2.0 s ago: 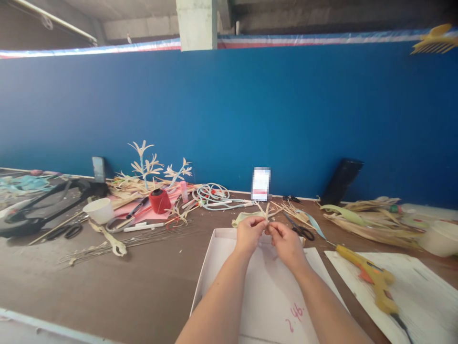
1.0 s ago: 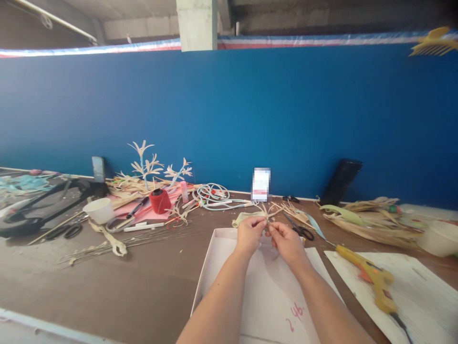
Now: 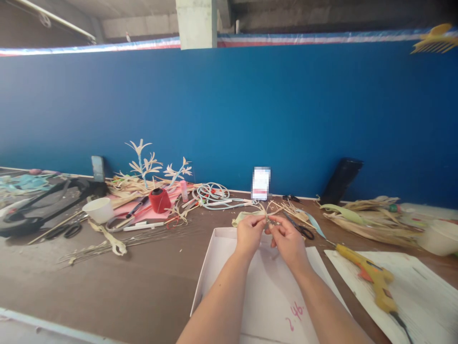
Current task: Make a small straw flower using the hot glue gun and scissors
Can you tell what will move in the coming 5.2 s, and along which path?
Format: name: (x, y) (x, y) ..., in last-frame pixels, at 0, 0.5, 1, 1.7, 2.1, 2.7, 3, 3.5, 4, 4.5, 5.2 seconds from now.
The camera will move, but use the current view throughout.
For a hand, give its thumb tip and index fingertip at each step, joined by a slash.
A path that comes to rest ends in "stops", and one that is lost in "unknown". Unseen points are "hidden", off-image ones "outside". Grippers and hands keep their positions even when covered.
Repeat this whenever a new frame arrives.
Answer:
small straw flower: (266, 215) (266, 216) (266, 216) (268, 215) (268, 216) (269, 216) (270, 216) (270, 215) (271, 215) (274, 213) (284, 209)
left hand: (264, 220)/(268, 217) (263, 221)/(268, 217) (264, 220)/(268, 217) (268, 221)/(270, 217) (266, 217)/(270, 218) (269, 218)/(271, 218) (270, 219)/(272, 218) (269, 218)/(272, 216) (266, 218)/(271, 213) (258, 216)/(256, 207) (251, 213)/(249, 207)
right hand: (270, 224)/(268, 217) (270, 225)/(268, 218) (271, 224)/(268, 218) (270, 222)/(267, 221) (269, 223)/(268, 222) (271, 224)/(269, 225) (272, 225)/(271, 226) (273, 225)/(271, 225) (272, 224)/(270, 222) (274, 220)/(273, 219) (284, 216)/(284, 215)

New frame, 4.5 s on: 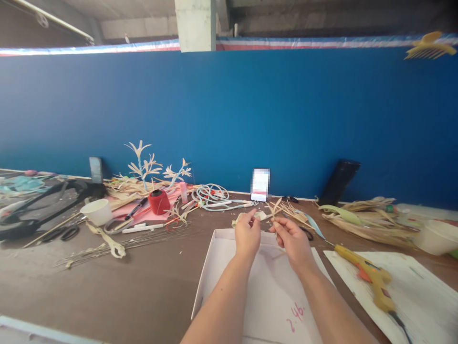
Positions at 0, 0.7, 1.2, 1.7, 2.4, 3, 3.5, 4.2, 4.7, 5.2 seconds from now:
small straw flower: (273, 214) (283, 209) (266, 215) (267, 216) (271, 218) (271, 220) (272, 220) (272, 220) (271, 217) (269, 216)
left hand: (258, 217)/(256, 208) (250, 214)/(249, 208) (266, 218)/(265, 214) (268, 221)/(268, 217) (276, 225)/(268, 207) (274, 223)/(273, 214) (273, 222)/(276, 220) (274, 223)/(277, 220) (272, 222)/(267, 215) (270, 220)/(269, 219)
right hand: (274, 221)/(273, 220) (283, 217)/(284, 216) (270, 223)/(269, 223) (272, 224)/(268, 222) (276, 223)/(272, 220) (274, 224)/(269, 221) stops

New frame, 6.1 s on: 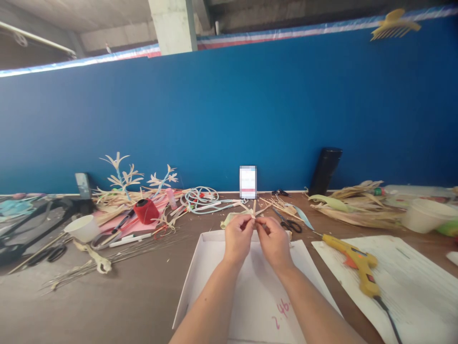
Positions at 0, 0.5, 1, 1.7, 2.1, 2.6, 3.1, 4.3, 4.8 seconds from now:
small straw flower: (254, 214) (254, 214) (253, 215) (252, 220) (252, 219) (253, 219) (253, 214) (240, 212) (239, 212)
left hand: (253, 220)/(255, 217) (254, 220)/(255, 218) (255, 221)/(254, 220) (256, 225)/(256, 227) (255, 225)/(253, 227) (256, 223)/(255, 225) (256, 223)/(255, 215) (244, 214)/(245, 215) (242, 218)/(243, 217)
right hand: (258, 222)/(254, 221) (258, 223)/(253, 223) (256, 225)/(252, 225) (255, 228)/(251, 230) (254, 229)/(251, 229) (253, 227)/(251, 229) (256, 224)/(255, 223) (273, 213)/(272, 213) (279, 214)/(279, 217)

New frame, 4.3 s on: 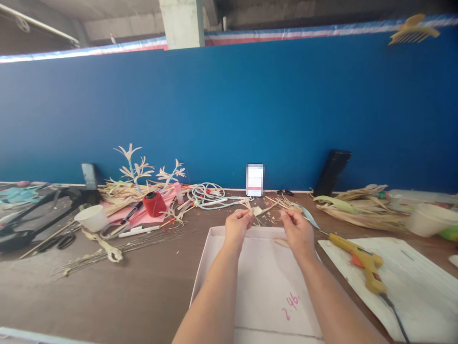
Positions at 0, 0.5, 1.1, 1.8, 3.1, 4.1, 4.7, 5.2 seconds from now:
small straw flower: (249, 208) (248, 209) (249, 211) (251, 209) (273, 226) (270, 222) stops
small straw petal: (281, 243) (281, 243) (279, 231) (276, 217) stops
left hand: (254, 211)/(254, 212) (251, 215)/(251, 214) (251, 215)/(252, 215) (254, 214)/(255, 216) (273, 228)/(273, 229) (271, 227)/(270, 228) stops
right hand: (282, 211)/(280, 212) (288, 212)/(287, 215) (276, 239)/(271, 239) (276, 217)/(278, 217) stops

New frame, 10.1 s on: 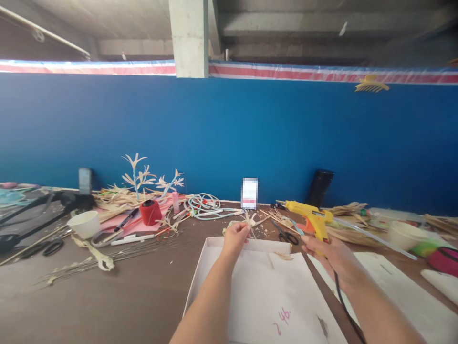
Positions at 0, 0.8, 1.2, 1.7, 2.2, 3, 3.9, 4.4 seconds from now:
small straw flower: (251, 222) (241, 219) stops
yellow hot glue gun: hidden (267, 214) (268, 219) (320, 184) (277, 213) (271, 223) stops
left hand: (250, 225)/(251, 228) (241, 222)/(243, 223) stops

